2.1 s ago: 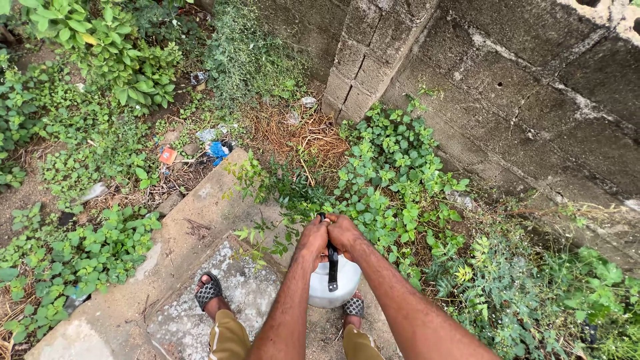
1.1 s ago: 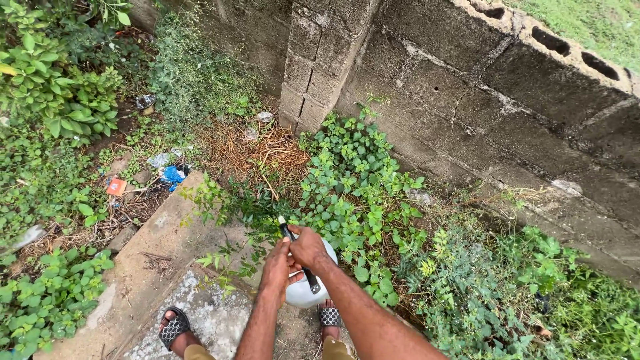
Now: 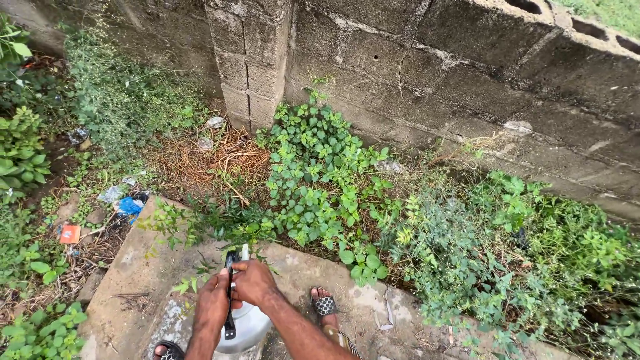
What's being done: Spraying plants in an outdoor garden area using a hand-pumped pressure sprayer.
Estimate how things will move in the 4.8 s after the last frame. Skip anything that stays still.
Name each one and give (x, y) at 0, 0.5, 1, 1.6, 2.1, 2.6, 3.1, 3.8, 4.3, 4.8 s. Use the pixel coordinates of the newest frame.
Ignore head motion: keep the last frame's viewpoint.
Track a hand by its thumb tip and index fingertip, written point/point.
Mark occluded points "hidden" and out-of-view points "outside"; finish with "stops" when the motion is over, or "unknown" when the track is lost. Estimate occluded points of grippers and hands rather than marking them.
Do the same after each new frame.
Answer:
silver metal kettle with black handle: (238, 320) (233, 316) (240, 292) (249, 288) (278, 256) (278, 259) (280, 246) (288, 270) (276, 254) (283, 259)
left hand: (223, 271)/(236, 276) (229, 273)/(233, 267) (221, 245)/(235, 258) (234, 251)/(244, 257) (236, 273)/(242, 273) (242, 283)/(244, 279) (239, 283)/(243, 277) (240, 285)/(247, 282) (247, 244)/(257, 246) (251, 248)/(260, 252)
right hand: (235, 279)/(232, 268) (242, 275)/(235, 267) (233, 257)/(233, 245) (240, 260)/(245, 260) (259, 232)/(257, 231) (269, 234)/(267, 228) (266, 220)/(261, 213) (282, 244)/(280, 236) (263, 223)/(257, 221) (273, 233)/(266, 227)

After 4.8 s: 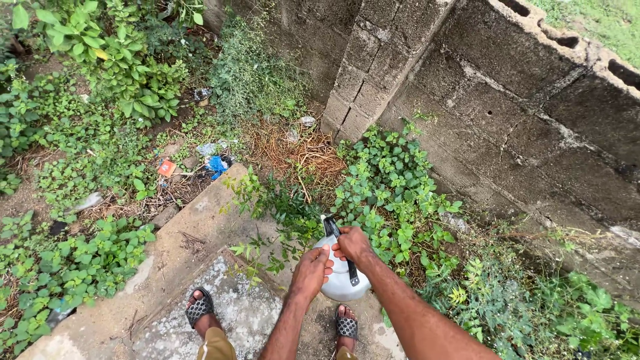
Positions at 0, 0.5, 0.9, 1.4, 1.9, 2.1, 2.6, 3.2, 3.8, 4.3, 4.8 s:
silver metal kettle with black handle: (342, 268) (340, 260) (326, 284) (323, 281) (319, 289) (319, 306) (318, 291) (321, 314) (304, 320) (311, 315) (304, 299)
left hand: (327, 246)/(329, 253) (319, 241)/(325, 248) (325, 257)/(331, 260) (318, 231)/(330, 246) (317, 256)/(326, 260) (312, 271)/(324, 280) (317, 239)/(329, 254) (301, 257)/(310, 269) (277, 271)/(291, 282) (262, 277)/(288, 281) (253, 277)/(283, 280)
right hand: (342, 240)/(336, 232) (340, 230)/(335, 221) (328, 258)/(328, 246) (320, 233)/(315, 233) (318, 260)/(319, 246) (314, 275)/(315, 261) (323, 251)/(317, 239) (307, 269)/(306, 256) (297, 288)/(288, 269) (283, 288)/(277, 274) (281, 286)/(272, 274)

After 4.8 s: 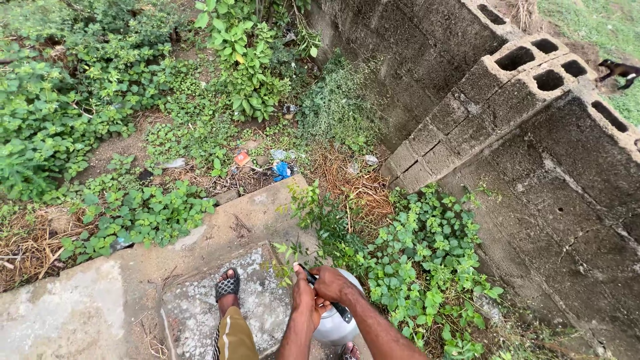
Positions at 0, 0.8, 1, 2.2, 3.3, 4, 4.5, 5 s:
silver metal kettle with black handle: (333, 307) (339, 307) (342, 335) (346, 289) (342, 276) (351, 277) (342, 268) (356, 277)
left hand: (296, 269)/(319, 283) (325, 251)/(337, 275) (331, 265)/(343, 290) (366, 259)/(358, 245) (364, 245)/(364, 234) (373, 243)/(373, 233) (373, 247)/(367, 241) (365, 246)/(361, 238)
right hand: (318, 286)/(311, 274) (336, 263)/(326, 258) (343, 279)/(337, 280) (369, 256)/(372, 251) (371, 243)/(371, 243) (382, 240)/(380, 240) (381, 242)/(381, 247) (373, 242)/(369, 236)

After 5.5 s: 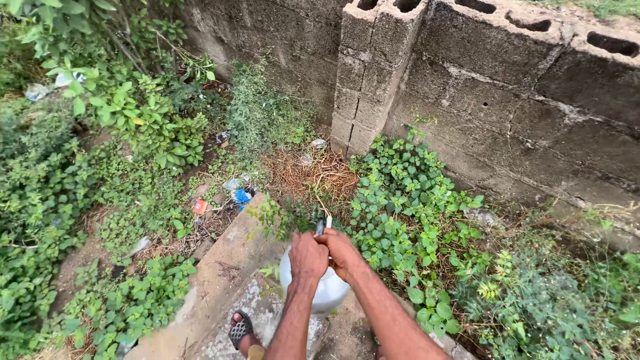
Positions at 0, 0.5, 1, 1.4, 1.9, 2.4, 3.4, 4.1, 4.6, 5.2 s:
silver metal kettle with black handle: (317, 274) (347, 264) (355, 272) (350, 272) (360, 282) (369, 279) (385, 284) (388, 309) (378, 283) (369, 260)
left hand: (319, 244)/(316, 240) (330, 242)/(323, 233) (327, 242)/(317, 233) (320, 243)/(314, 235) (322, 245)/(316, 237) (325, 247)/(320, 239) (320, 251)/(316, 242) (320, 252)/(316, 243) (319, 246)/(319, 246) (312, 244)/(314, 254)
right hand: (316, 238)/(312, 236) (338, 230)/(330, 224) (340, 233)/(333, 229) (348, 239)/(344, 227) (344, 237)/(339, 242) (369, 239)/(360, 229) (380, 243)/(367, 232) (366, 277)/(348, 276) (365, 246)/(351, 238) (362, 218)/(355, 208)

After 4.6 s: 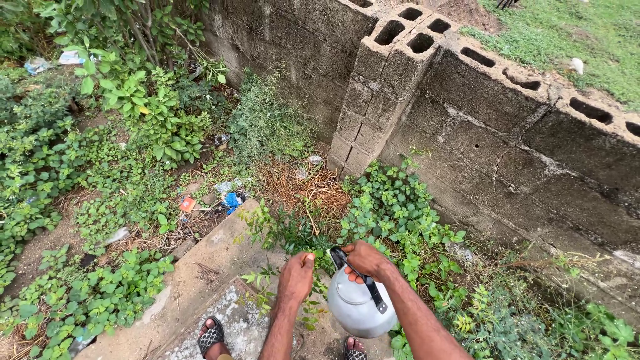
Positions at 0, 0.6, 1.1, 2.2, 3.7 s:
silver metal kettle with black handle: (361, 299) (354, 276) (368, 262) (372, 261) (346, 266)
left hand: (309, 255)/(308, 255) (302, 252)/(302, 263) (293, 260)/(293, 265) (293, 259)/(290, 261) (320, 239)/(324, 243)
right hand: (354, 261)/(341, 252) (353, 234)/(347, 224) (355, 221)/(348, 224) (358, 216)/(350, 217) (339, 228)/(331, 219)

